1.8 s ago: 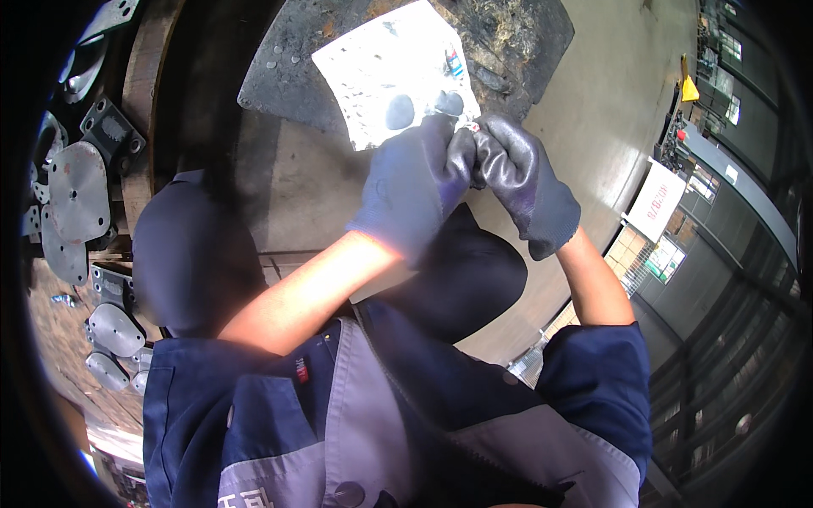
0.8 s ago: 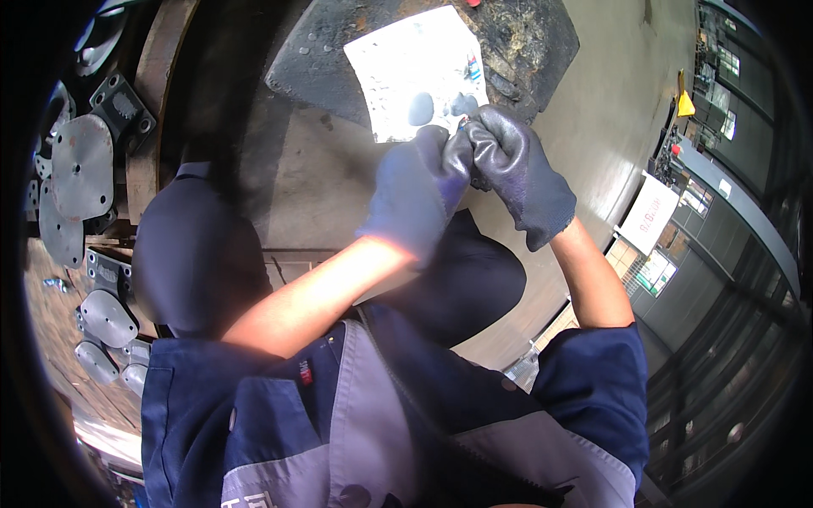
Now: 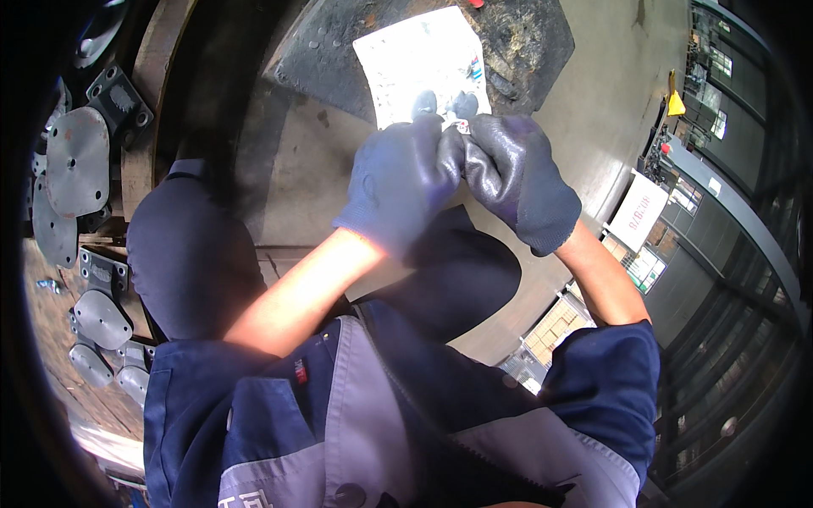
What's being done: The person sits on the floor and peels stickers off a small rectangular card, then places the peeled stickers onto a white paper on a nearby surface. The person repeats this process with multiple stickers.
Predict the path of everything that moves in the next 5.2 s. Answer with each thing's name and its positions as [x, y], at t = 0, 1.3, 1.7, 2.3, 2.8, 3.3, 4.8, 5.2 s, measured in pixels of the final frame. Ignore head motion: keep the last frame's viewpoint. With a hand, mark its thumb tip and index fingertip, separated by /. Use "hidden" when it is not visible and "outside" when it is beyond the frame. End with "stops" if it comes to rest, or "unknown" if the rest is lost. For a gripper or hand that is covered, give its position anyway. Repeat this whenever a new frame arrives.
crumpled red and white adhesive tube: [459, 126] [466, 124] [458, 120] [454, 109] [475, 139] hidden [456, 35] [456, 35]
left hand: [450, 138]/[436, 148] [463, 138]/[447, 146] [454, 133]/[437, 135] [448, 121]/[436, 124] [462, 154]/[449, 163] [474, 182]/[455, 185] [43, 235]/[48, 232] unknown
right hand: [478, 150]/[469, 150] [484, 136]/[481, 131] [476, 138]/[481, 131] [466, 124]/[471, 131] [482, 121]/[487, 131] [504, 34]/[500, 31] [586, 208]/[599, 207] [588, 201]/[587, 189]

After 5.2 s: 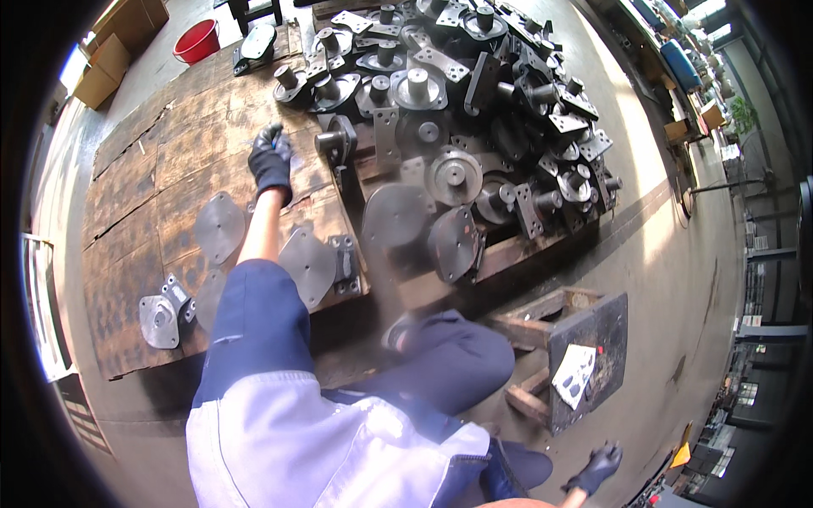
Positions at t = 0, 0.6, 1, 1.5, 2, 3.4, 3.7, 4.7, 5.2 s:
blue and white adhesive tube: [285, 149] [603, 455] [563, 456] [553, 455] [545, 453] [560, 396] [559, 381] [569, 408] [572, 415]
small white tube cap: hidden [619, 451] [566, 445] hidden hidden [584, 406] [591, 404] stops
left hand: [284, 137]/[282, 125] [575, 427]/[584, 411] [557, 460]/[552, 453] [518, 459]/[524, 448] [531, 450]/[537, 441] [550, 400]/[546, 399] [550, 384]/[545, 381] [551, 399]/[565, 388] [580, 404]/[577, 392]
right hand: [610, 446]/[610, 442] [596, 439]/[598, 424] [521, 457]/[528, 451] [529, 459]/[526, 456] [545, 447]/[535, 448] [580, 407]/[582, 400] [586, 404]/[589, 399] [565, 417]/[552, 412] [560, 422]/[569, 411]

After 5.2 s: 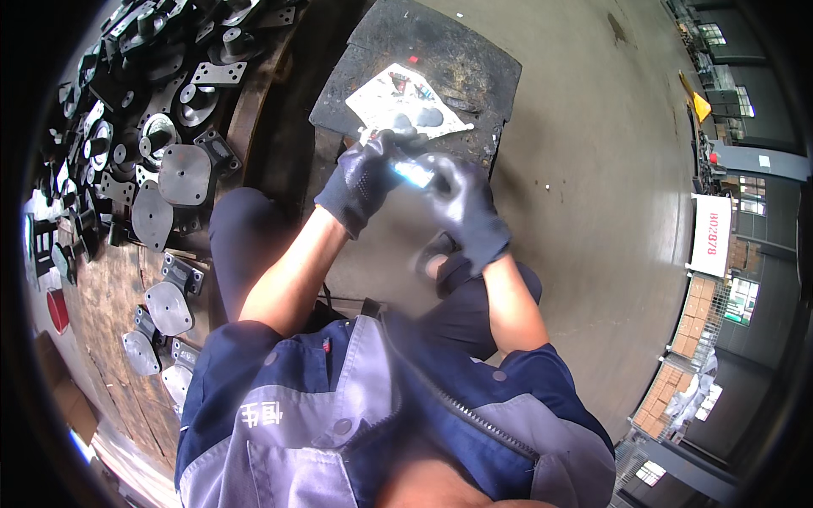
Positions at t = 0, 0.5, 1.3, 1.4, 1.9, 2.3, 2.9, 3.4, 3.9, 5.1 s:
blue and white adhesive tube: [410, 171] [406, 192] [423, 160] [425, 151] [426, 145] [430, 143] [419, 152] [416, 160] [414, 165] [427, 172]
left hand: [412, 149]/[410, 137] [407, 138]/[423, 135] [404, 119]/[434, 136] [407, 132]/[432, 142] [421, 171]/[425, 174] [420, 174]/[423, 179] [412, 174]/[419, 186] [415, 171]/[423, 177] [405, 156]/[419, 170] [413, 161]/[414, 164]
right hand: [427, 187]/[428, 164] [413, 187]/[403, 190] [431, 172]/[426, 183] [437, 169]/[430, 179] [437, 183]/[430, 187] [440, 181]/[431, 183] [425, 172]/[414, 178] [421, 174]/[415, 181] [419, 165]/[420, 182] [428, 182]/[429, 170]

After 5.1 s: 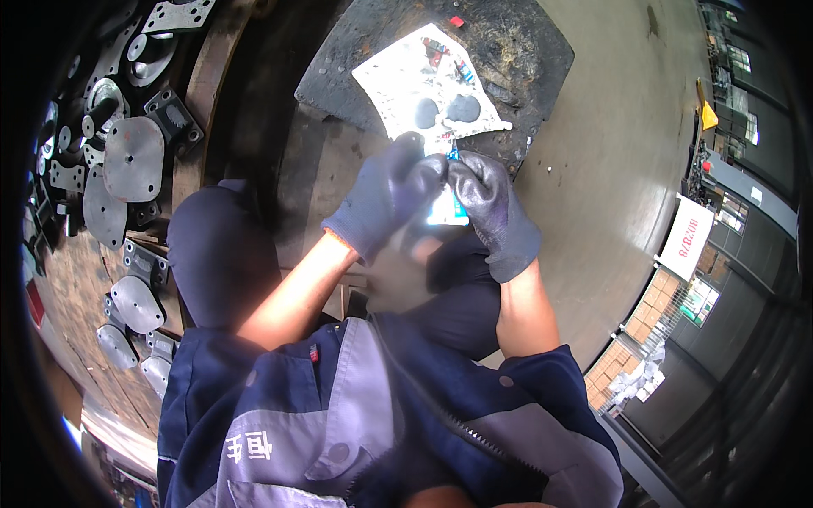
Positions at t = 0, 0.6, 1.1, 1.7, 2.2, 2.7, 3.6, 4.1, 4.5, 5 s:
blue and white adhesive tube: [446, 182] [463, 185] [473, 172] [475, 170] [472, 174] [473, 172] [464, 179] [461, 177] stops
left hand: [432, 167]/[430, 167] [448, 180]/[444, 177] [458, 159]/[456, 169] [461, 156]/[455, 164] [452, 157]/[448, 146] [455, 156]/[448, 136] [450, 150]/[443, 140] [446, 143]/[442, 144] [438, 139]/[436, 145] [434, 139]/[435, 150]
right hand: [446, 199]/[447, 175] [454, 198]/[461, 168] [463, 134]/[458, 162] [465, 141]/[453, 151] [471, 141]/[468, 147] [470, 134]/[465, 134] [465, 135]/[470, 147] [460, 133]/[469, 149] [448, 128]/[453, 146] [450, 130]/[445, 143]

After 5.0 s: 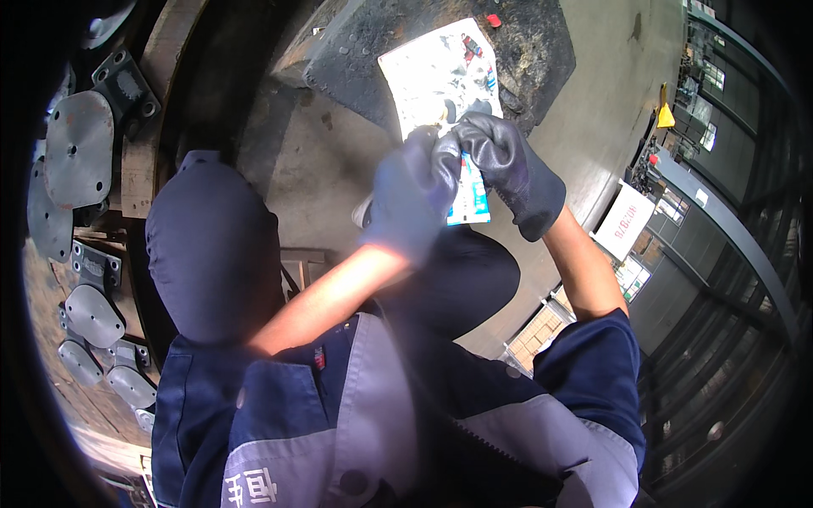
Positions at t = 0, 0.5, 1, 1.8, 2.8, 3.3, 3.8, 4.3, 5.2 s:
blue and white adhesive tube: [466, 183] [453, 180] [469, 168] [467, 155] [476, 149] [478, 155] [477, 152] [469, 151] [468, 158]
left hand: [449, 144]/[443, 152] [443, 154]/[438, 164] [460, 165]/[461, 172] [465, 175]/[468, 183] [477, 182]/[480, 191] [466, 182]/[481, 182] [475, 174]/[480, 183] [467, 178]/[471, 185] [466, 192]/[472, 186]
right hand: [465, 137]/[454, 147] [469, 157]/[465, 156] [483, 182]/[470, 194] [507, 192]/[509, 178] [491, 191]/[486, 182] [487, 191]/[476, 170] [488, 182]/[477, 171] [483, 186]/[469, 188] [478, 185]/[469, 199]

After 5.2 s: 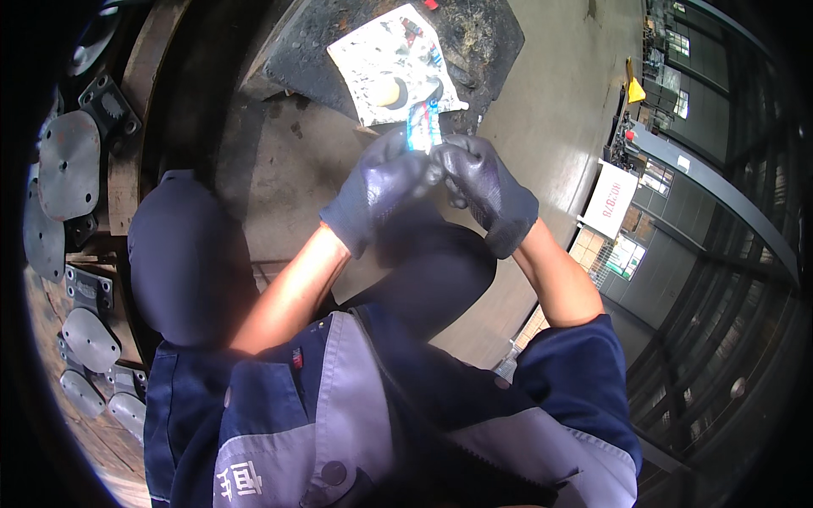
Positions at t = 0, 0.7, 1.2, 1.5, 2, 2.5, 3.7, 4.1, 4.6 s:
left hand: [426, 157]/[433, 154] [425, 147]/[422, 162] [424, 153]/[425, 166] [432, 154]/[430, 168] [425, 143]/[423, 162] [418, 141]/[422, 162] [427, 141]/[428, 160] stops
right hand: [438, 151]/[433, 168] [446, 154]/[449, 146] [437, 168]/[430, 160] [448, 155]/[432, 154] [433, 141]/[426, 161] [429, 146]/[422, 157] [447, 141]/[435, 146] [446, 150]/[443, 135] [440, 154]/[437, 140]

